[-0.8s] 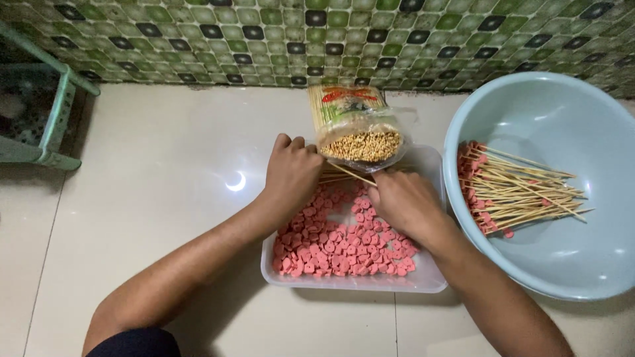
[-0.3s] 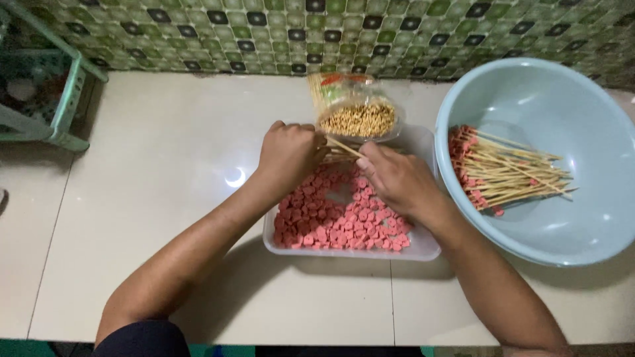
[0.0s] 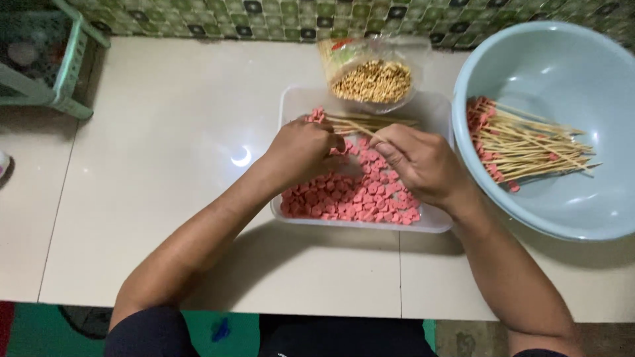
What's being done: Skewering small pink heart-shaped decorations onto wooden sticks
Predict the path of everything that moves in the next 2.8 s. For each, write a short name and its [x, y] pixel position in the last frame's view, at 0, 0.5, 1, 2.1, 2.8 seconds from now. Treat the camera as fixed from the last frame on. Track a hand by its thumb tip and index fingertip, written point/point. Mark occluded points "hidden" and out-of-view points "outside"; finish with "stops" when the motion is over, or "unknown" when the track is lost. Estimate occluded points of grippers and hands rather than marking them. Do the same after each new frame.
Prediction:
wooden skewer stick: [369, 132] [374, 137] [380, 130] [381, 124] [373, 132]
small pink heart decoration: hidden hidden hidden [356, 122] [351, 109]
left hand: [338, 165]/[335, 155] [338, 174]/[344, 163] [332, 179]/[336, 172] [356, 125]/[358, 117] [350, 114]/[347, 109]
right hand: [374, 141]/[364, 144] [385, 152]/[365, 162] [391, 147]/[370, 154] [397, 142]/[386, 139] [387, 148]/[381, 146]

